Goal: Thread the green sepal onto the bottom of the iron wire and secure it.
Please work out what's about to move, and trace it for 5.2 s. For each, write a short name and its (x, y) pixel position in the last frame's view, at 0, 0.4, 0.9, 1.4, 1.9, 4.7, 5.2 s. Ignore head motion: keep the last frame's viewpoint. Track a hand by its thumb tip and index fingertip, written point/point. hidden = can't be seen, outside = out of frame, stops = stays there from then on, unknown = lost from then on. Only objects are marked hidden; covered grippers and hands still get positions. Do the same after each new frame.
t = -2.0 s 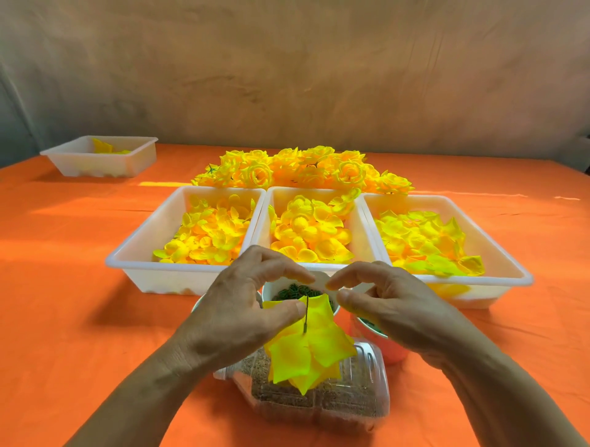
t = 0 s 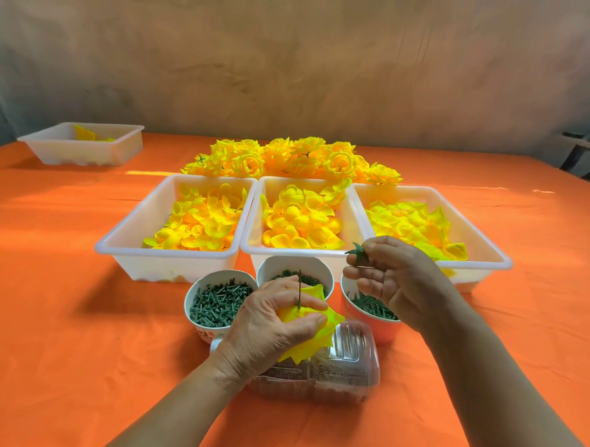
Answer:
green star-shaped sepal: (359, 252) (318, 249) (296, 270) (296, 276) (295, 286) hidden hidden
right hand: (363, 247)/(363, 247) (327, 246)/(309, 238) (300, 263)/(286, 258) (302, 264)/(285, 264) (296, 283)/(284, 271) unknown

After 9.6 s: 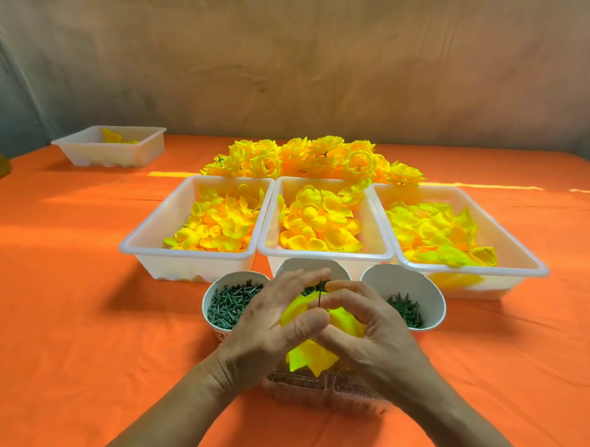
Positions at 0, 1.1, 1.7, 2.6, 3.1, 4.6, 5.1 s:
yellow fabric rose: (319, 332) (348, 178) (344, 235) (359, 229) (345, 227) (355, 244) (346, 239)
left hand: (332, 316)/(337, 273) (274, 199)/(308, 222) (318, 218)/(317, 214) (312, 198)/(333, 207) (312, 212)/(330, 224) (321, 241)/(322, 233) (324, 230)/(317, 225)
right hand: (300, 331)/(306, 316) (353, 179)/(343, 171) (341, 246)/(331, 225) (346, 244)/(333, 234) (347, 240)/(334, 232) unknown

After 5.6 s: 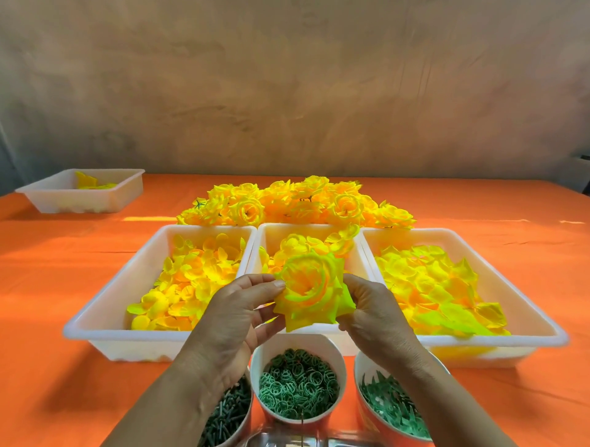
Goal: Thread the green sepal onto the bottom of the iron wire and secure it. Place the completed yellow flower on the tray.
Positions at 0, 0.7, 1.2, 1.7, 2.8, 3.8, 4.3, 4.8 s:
yellow fabric rose: (312, 289) (398, 194) (429, 210) hidden hidden hidden hidden hidden
green star-shaped sepal: hidden (397, 202) (427, 214) hidden hidden hidden hidden hidden
left hand: (286, 284)/(282, 277) (298, 300)/(292, 291) (296, 309)/(298, 284) (300, 303)/(299, 283) (189, 295)/(189, 295) (192, 298)/(190, 293) (200, 298)/(190, 290) (200, 297)/(191, 293)
right hand: (329, 308)/(323, 309) (393, 212)/(397, 212) (426, 226)/(433, 221) (422, 224)/(426, 224) (328, 307)/(329, 314) (213, 367)/(205, 370) (203, 416)/(194, 412) (212, 410)/(194, 411)

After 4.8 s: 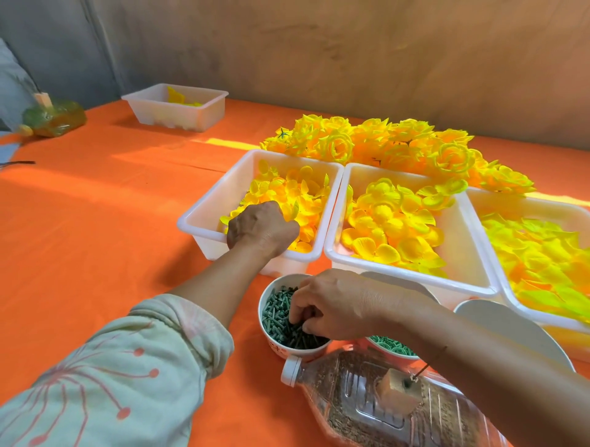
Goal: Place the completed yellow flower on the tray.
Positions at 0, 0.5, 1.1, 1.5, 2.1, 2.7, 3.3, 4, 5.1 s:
small green plastic peg: hidden hidden (343, 278) (434, 304) hidden hidden (471, 342) (472, 343) (482, 340)
right hand: (303, 321)/(285, 318) (308, 314)/(286, 314) (342, 284)/(329, 281) (435, 310)/(434, 304) (449, 344)/(445, 336) (439, 358)/(444, 349) (449, 354)/(448, 344) (442, 354)/(449, 348) (458, 352)/(447, 346)

